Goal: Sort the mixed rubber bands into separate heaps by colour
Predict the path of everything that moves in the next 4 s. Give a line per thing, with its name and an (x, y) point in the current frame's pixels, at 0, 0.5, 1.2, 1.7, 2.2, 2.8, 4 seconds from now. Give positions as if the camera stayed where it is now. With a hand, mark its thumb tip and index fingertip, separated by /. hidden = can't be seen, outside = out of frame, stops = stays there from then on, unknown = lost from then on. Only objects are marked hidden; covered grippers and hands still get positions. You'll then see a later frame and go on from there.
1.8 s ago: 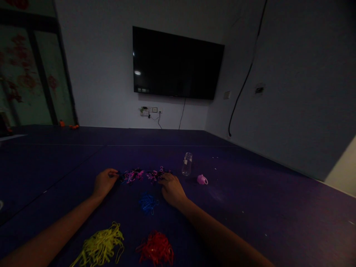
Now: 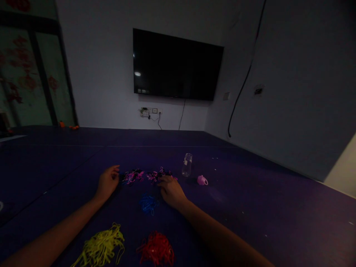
blue rubber band: hidden hidden hidden (125, 180) (150, 199) hidden hidden
left hand: (117, 176)/(120, 167) (122, 179)/(126, 168) (126, 185)/(133, 173) (125, 182)/(130, 176) (148, 199)/(153, 186) (122, 185)/(126, 185) (126, 179)/(134, 176)

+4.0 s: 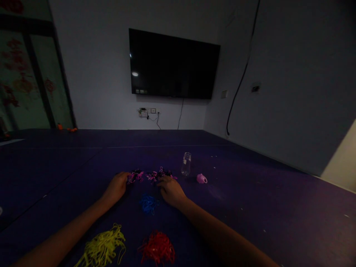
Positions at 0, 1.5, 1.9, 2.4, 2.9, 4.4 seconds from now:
left hand: (126, 180)/(134, 177) (146, 195)/(144, 200) (130, 181)/(130, 184) (131, 183)/(137, 182) (129, 180)/(131, 180) (132, 183)/(137, 183)

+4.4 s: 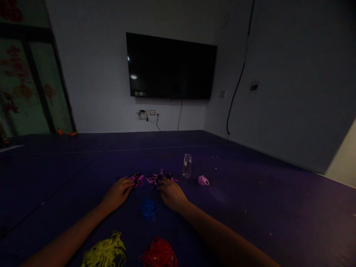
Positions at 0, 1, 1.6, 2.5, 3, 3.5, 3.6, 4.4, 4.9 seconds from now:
left hand: (131, 187)/(137, 187) (129, 184)/(133, 183) (131, 187)/(136, 186) (129, 185)/(135, 182) (131, 187)/(137, 184) (130, 188)/(137, 183) (130, 188)/(138, 184) (130, 187)/(137, 184) (128, 185)/(130, 189)

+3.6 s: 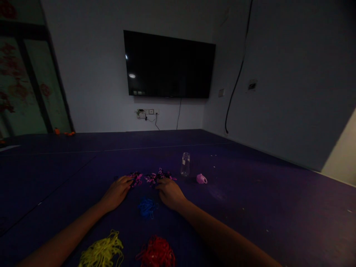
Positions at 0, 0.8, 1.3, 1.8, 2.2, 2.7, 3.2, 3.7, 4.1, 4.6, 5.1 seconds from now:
left hand: (128, 187)/(136, 183) (128, 186)/(136, 183) (126, 185)/(128, 188) (129, 185)/(133, 186) (128, 186)/(135, 184) (128, 186)/(135, 186) (128, 185)/(136, 184) (130, 187)/(137, 187) (128, 186)/(137, 184) (143, 201)/(146, 205) (134, 186)/(136, 187)

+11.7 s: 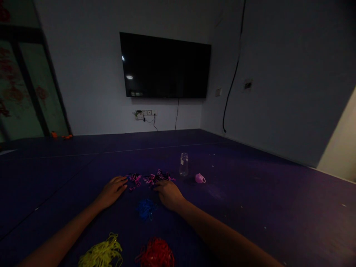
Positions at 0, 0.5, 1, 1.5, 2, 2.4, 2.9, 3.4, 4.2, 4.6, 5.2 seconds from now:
blue rubber band: hidden hidden (119, 173) (119, 175) (120, 177) (121, 176) (147, 204) hidden hidden hidden hidden
left hand: (127, 186)/(130, 182) (126, 182)/(128, 180) (117, 173)/(120, 175) (119, 175)/(119, 176) (121, 179)/(118, 177) (124, 178)/(121, 176) (144, 206)/(147, 203) (126, 181)/(127, 180) (116, 185)/(120, 188) (119, 184)/(119, 184) (117, 181)/(117, 182)
right hand: (160, 194)/(154, 194) (161, 193)/(153, 195) (160, 194)/(153, 195) (160, 193)/(153, 195) (160, 193)/(153, 195) (160, 194)/(153, 195) (161, 194)/(154, 195) (154, 199)/(144, 195) (149, 206)/(142, 203) stops

